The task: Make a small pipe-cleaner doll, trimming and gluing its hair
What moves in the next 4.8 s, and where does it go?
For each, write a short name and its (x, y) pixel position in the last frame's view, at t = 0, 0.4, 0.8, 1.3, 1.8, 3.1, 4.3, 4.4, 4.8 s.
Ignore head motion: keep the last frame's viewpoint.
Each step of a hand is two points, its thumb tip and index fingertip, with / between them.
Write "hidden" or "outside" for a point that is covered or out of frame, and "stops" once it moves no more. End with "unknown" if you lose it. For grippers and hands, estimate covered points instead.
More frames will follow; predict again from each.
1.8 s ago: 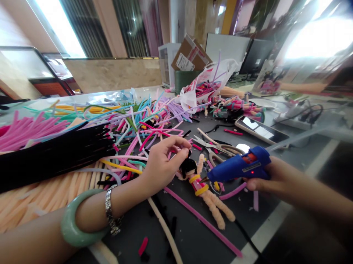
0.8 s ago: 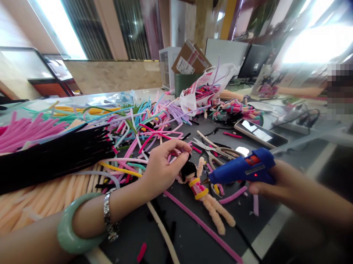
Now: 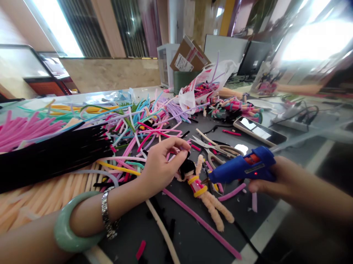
blue hot glue gun: (247, 166) (245, 166) (245, 166) (247, 170) hidden (254, 173) stops

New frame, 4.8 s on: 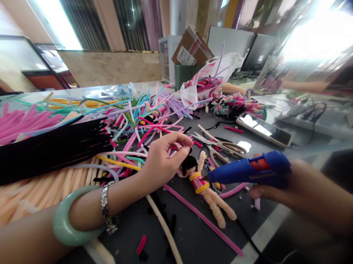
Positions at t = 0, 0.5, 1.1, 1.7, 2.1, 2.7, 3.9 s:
blue hot glue gun: (256, 169) (256, 170) (257, 171) (256, 174) (264, 171) (268, 144) (261, 131)
left hand: (187, 147)/(192, 146) (186, 147)/(191, 147) (187, 148)/(191, 147) (186, 148)/(191, 147) (185, 146)/(190, 146) (183, 143)/(186, 137) (184, 139)/(185, 130)
right hand: (245, 192)/(241, 184) (245, 191)/(244, 185) (249, 192)/(247, 187) (250, 193)/(246, 186) (250, 192)/(248, 181) (253, 158)/(256, 163) (258, 146)/(280, 150)

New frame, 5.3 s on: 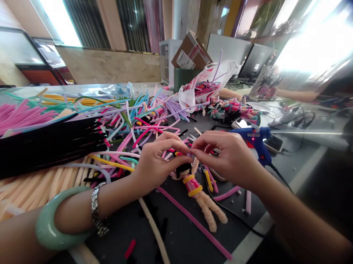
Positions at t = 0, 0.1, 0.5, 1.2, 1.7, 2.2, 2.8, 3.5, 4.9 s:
small lilac pipe-cleaner piece: (190, 155) (191, 155) (196, 178) (193, 184) stops
left hand: (192, 160)/(190, 154) (193, 160)/(190, 152) (188, 148)/(186, 145) (189, 149)/(186, 146) (186, 146)/(186, 146) (190, 163)/(193, 174) (201, 176)/(196, 171) (178, 143)/(180, 158) (175, 138)/(184, 143)
right hand: (195, 151)/(195, 156) (197, 152)/(197, 156) (203, 176)/(206, 184) (200, 180)/(203, 186) (200, 164)/(209, 178) (233, 158)/(228, 158) (210, 159)/(191, 160) (216, 170)/(221, 173) unknown

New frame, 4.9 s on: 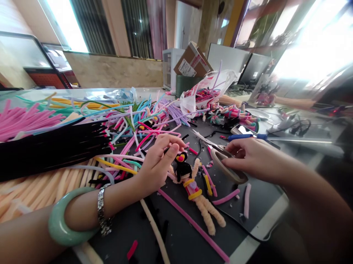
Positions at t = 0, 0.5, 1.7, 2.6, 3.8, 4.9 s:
gray-handled scissors: hidden (216, 150) (228, 154) (226, 153) (238, 155) (246, 155)
left hand: (178, 144)/(185, 148) (184, 151)/(178, 130) (186, 152)/(180, 134) (188, 152)/(180, 138) (185, 152)/(180, 141) (184, 148)/(180, 143)

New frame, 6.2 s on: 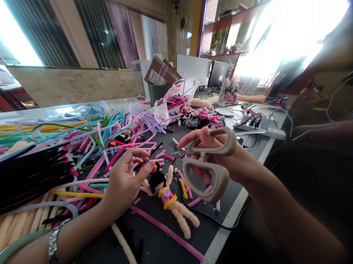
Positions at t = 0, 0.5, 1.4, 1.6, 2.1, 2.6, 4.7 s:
gray-handled scissors: (202, 158) (203, 158) (203, 157) (203, 157) (206, 156) (204, 157) (203, 173)
left hand: (152, 161)/(147, 157) (153, 160)/(148, 157) (152, 162)/(149, 160) (152, 162)/(150, 160) (151, 162)/(150, 161) (152, 163)/(152, 162) (143, 181)/(148, 159)
right hand: (197, 125)/(177, 147) (199, 124)/(178, 147) (197, 125)/(178, 148) (197, 125)/(179, 149) (203, 123)/(183, 150) (200, 123)/(189, 156) (217, 154)/(209, 171)

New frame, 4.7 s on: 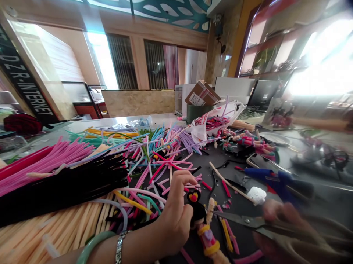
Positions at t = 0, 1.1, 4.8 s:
gray-handled scissors: (259, 225) (262, 247) hidden
left hand: (186, 210)/(197, 189) (191, 207)/(200, 186) (198, 208)/(207, 194)
right hand: (283, 206)/(268, 226) (278, 213)/(265, 235) unknown

